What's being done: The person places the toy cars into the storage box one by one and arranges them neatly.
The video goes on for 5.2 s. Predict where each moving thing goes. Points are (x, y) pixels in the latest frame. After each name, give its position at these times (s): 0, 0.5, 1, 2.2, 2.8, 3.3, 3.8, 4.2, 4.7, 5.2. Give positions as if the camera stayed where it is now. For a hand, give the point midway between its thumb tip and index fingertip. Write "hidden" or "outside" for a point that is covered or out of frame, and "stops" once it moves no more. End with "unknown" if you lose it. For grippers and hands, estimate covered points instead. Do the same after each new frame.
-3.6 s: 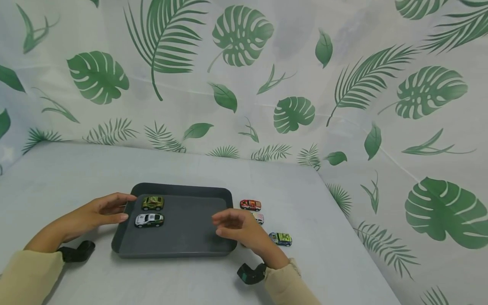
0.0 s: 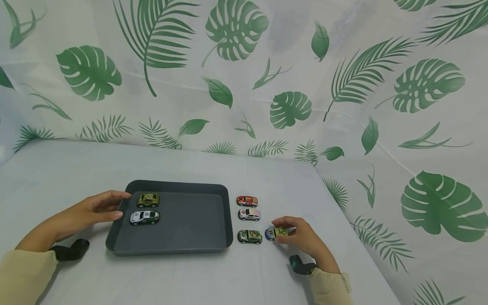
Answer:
lime green and blue toy car: (277, 234) (276, 233) (276, 232) (265, 225) (255, 221) (246, 220) (236, 220) (227, 222) (215, 222) (205, 223)
right hand: (281, 232) (283, 235) (282, 233) (270, 226) (260, 222) (251, 221) (242, 222) (233, 223) (222, 223) (211, 223)

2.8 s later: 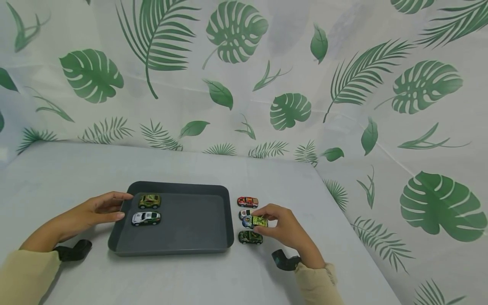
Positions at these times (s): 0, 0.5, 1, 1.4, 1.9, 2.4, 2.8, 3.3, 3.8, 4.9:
lime green and blue toy car: (255, 221) (246, 221) (237, 221) (228, 223) (217, 222) (206, 223) (197, 224) (185, 228) (177, 230) (158, 231)
right hand: (261, 222) (252, 221) (242, 222) (234, 223) (223, 223) (212, 224) (203, 225) (192, 228) (183, 231) (165, 232)

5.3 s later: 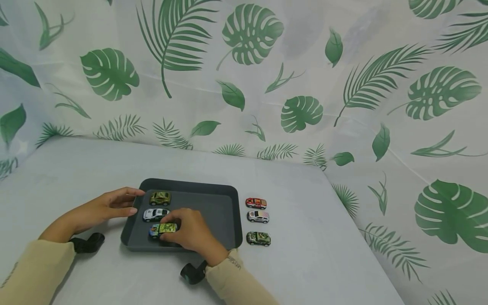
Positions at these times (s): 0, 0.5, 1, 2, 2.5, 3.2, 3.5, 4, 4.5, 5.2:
lime green and blue toy car: (163, 230) (158, 230) (153, 231) stops
right hand: (170, 230) (165, 231) (160, 231) (169, 228) (181, 234) (205, 228) (212, 227) (222, 225) (235, 222) (250, 216)

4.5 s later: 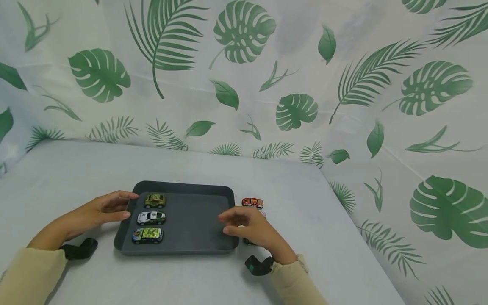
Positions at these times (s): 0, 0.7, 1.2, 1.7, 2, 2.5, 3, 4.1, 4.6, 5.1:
right hand: (230, 223) (246, 216) (255, 212) (260, 208) (263, 205) (265, 201) stops

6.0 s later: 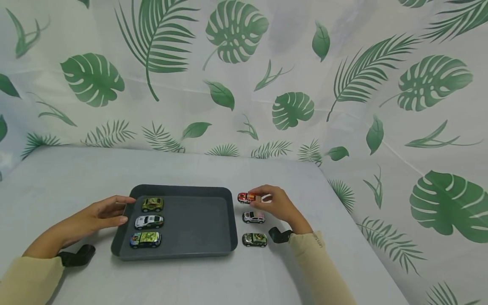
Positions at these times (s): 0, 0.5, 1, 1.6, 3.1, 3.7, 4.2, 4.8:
red and orange toy car: (248, 198) (242, 198) (234, 198) (222, 197) (202, 197) (196, 199) (193, 200) (188, 203)
right hand: (258, 199) (250, 198) (243, 198) (232, 197) (212, 198) (206, 199) (203, 199) (198, 202)

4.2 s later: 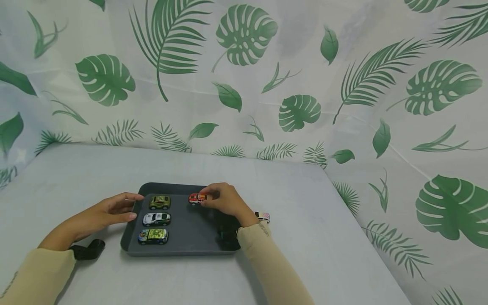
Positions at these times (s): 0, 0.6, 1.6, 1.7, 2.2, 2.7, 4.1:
right hand: (209, 199) (205, 201) (204, 202) (204, 202) (207, 203) (213, 204) (233, 208)

